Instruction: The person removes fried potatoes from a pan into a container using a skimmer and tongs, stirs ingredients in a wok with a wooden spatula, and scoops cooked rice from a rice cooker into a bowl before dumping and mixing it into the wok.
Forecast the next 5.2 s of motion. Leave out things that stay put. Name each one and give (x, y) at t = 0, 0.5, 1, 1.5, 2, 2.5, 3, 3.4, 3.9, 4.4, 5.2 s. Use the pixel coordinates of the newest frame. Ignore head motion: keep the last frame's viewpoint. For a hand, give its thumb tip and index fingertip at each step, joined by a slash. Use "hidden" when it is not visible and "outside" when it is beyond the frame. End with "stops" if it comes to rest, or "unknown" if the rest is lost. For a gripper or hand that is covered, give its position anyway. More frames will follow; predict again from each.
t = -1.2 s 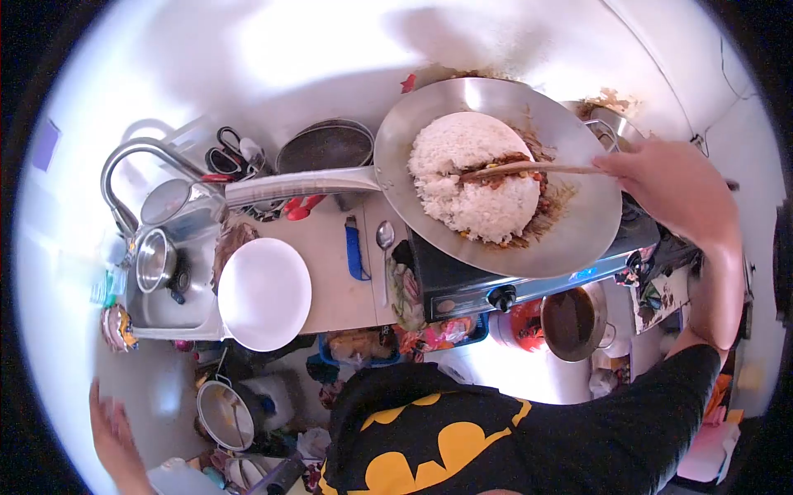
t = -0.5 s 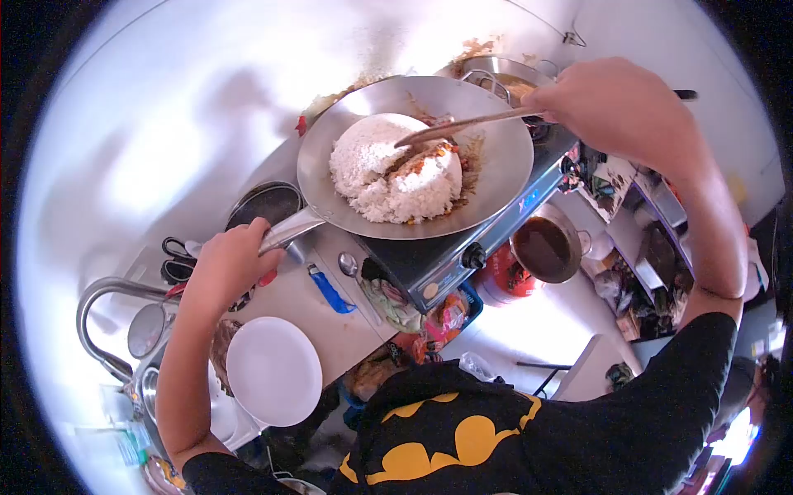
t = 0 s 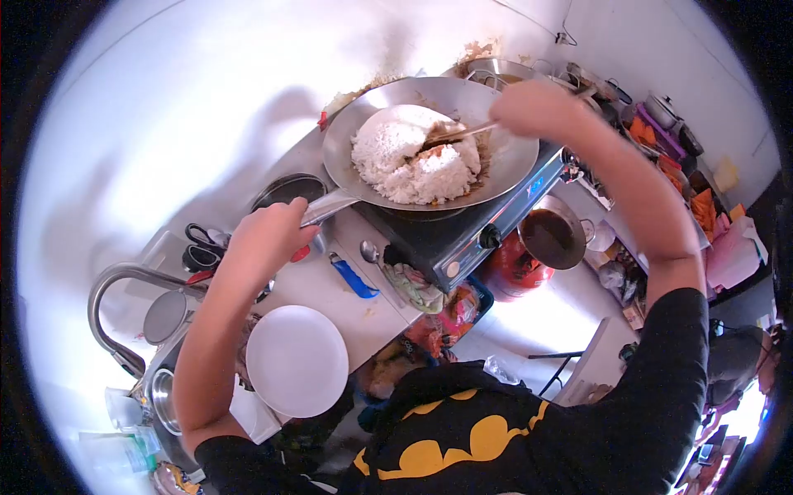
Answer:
steel wok with long handle: (429, 144) (420, 146) (428, 142) (432, 142) (430, 144) (436, 144) (437, 142) (441, 139) (448, 133) (451, 133) (431, 143)
wooden spatula: (471, 131) (417, 123) (440, 127) (453, 138) (463, 148) (488, 155) (464, 136) (480, 132) (494, 75) (467, 87) (476, 137)
left hand: (312, 231)/(295, 222) (315, 228)/(293, 221) (315, 228)/(292, 219) (315, 226)/(292, 217) (313, 224)/(289, 216) (313, 225)/(290, 216) (314, 226)/(293, 211) (312, 225)/(293, 209) (309, 229)/(292, 202) (311, 224)/(295, 201) (316, 226)/(292, 214)
right hand: (512, 119)/(511, 119) (471, 132)/(463, 120) (491, 128)/(486, 123) (496, 132)/(493, 128) (516, 133)/(510, 132) (540, 149)/(534, 150) (511, 124)/(500, 124) (527, 119)/(521, 120) (518, 64)/(524, 65) (504, 85)/(498, 78) (530, 152)/(510, 130)

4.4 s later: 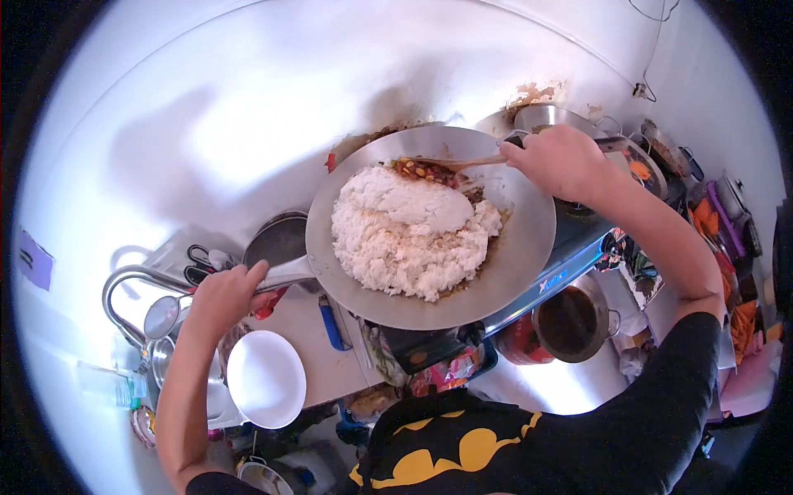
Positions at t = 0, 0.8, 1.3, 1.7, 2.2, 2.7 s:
steel wok with long handle: (430, 228) (395, 242) (397, 244) (408, 238) (420, 228) (422, 228)
wooden spatula: (473, 162) (423, 268) (421, 294) (453, 226) (521, 137) (471, 171)
left hand: (268, 296)/(257, 271) (271, 300)/(255, 281) (273, 303)/(256, 283) (267, 304)/(253, 287) (268, 305)/(256, 277) (266, 298)/(253, 277)
right hand: (524, 166)/(520, 153) (485, 308)/(467, 271) (495, 329)/(477, 304) (513, 217)/(517, 208) (582, 115)/(590, 126) (495, 164)/(498, 161)

